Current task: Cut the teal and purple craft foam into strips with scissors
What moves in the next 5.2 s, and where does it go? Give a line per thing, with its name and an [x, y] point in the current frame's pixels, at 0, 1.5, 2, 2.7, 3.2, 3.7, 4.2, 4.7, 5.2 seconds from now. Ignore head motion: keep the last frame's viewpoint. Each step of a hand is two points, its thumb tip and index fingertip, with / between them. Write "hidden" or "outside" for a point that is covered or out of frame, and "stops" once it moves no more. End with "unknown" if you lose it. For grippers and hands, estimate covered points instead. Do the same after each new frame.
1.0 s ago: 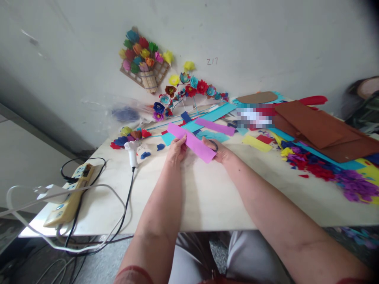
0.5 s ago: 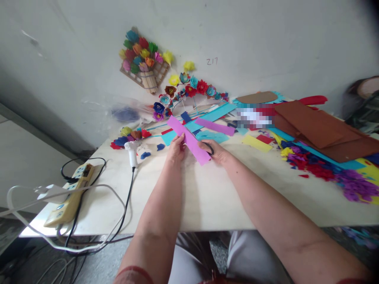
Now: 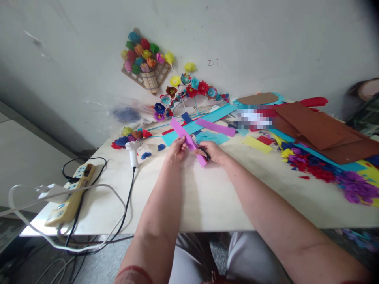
left hand: [186, 137]/[184, 138] [189, 135]/[189, 137] [189, 135]/[188, 137] [190, 135]/[190, 137] [191, 134]/[192, 138] [191, 135]/[192, 138] [190, 135]/[191, 138] [191, 135]/[192, 138] [193, 135]/[194, 139]
right hand: [193, 153]/[200, 153] [195, 144]/[201, 151] [194, 146]/[201, 151] [196, 142]/[199, 150] [196, 141]/[199, 149] [196, 140]/[200, 149] [195, 143]/[199, 149] [196, 141]/[199, 149] [199, 139]/[200, 149]

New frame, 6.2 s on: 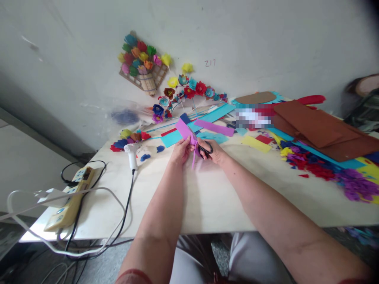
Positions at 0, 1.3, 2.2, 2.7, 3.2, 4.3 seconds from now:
purple craft foam strip: [192, 140] [191, 147] [194, 148] [192, 147] [194, 150] [198, 152]
left hand: [192, 136]/[193, 140] [184, 136]/[183, 137] [186, 138]/[183, 141] [185, 136]/[183, 134] [185, 135]/[185, 139] [190, 137]/[187, 142]
right hand: [197, 139]/[198, 148] [194, 146]/[202, 154] [193, 151]/[202, 153] [197, 145]/[200, 154] [196, 146]/[201, 153] [199, 141]/[197, 152]

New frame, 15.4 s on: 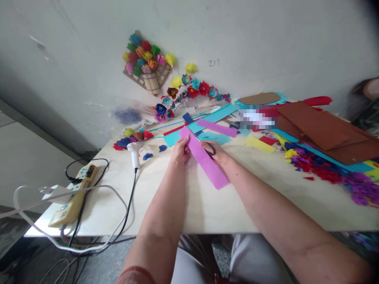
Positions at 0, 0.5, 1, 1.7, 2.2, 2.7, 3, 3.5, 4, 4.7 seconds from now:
purple craft foam strip: [204, 159] [203, 160] [203, 161] [203, 161] [206, 163] [207, 164] [207, 164] [207, 164] [207, 167] [207, 168]

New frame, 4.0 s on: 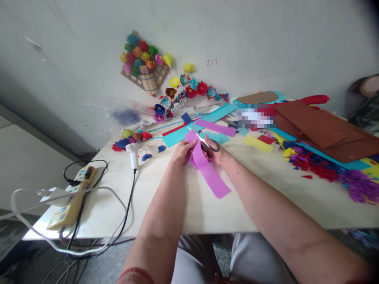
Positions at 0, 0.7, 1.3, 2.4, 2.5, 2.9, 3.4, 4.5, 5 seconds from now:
purple craft foam strip: [206, 167] [206, 168] [206, 168] [206, 168] [206, 168] [200, 152] [189, 143] [193, 144] [192, 143]
black-handled scissors: [205, 144] [205, 144] [205, 144] [204, 144] [204, 144] [214, 135] stops
left hand: [197, 141]/[196, 143] [196, 141]/[195, 144] [196, 142]/[196, 142] [198, 142]/[196, 144] [198, 142]/[196, 144] [185, 134]/[184, 140] [171, 132]/[174, 137] [190, 141]/[182, 131] [186, 140]/[181, 139]
right hand: [204, 135]/[204, 150] [203, 138]/[204, 149] [201, 138]/[205, 149] [202, 138]/[202, 147] [202, 138]/[201, 146] [208, 132]/[208, 135] [205, 135]/[212, 134] [203, 137]/[209, 136] [204, 137]/[208, 136]

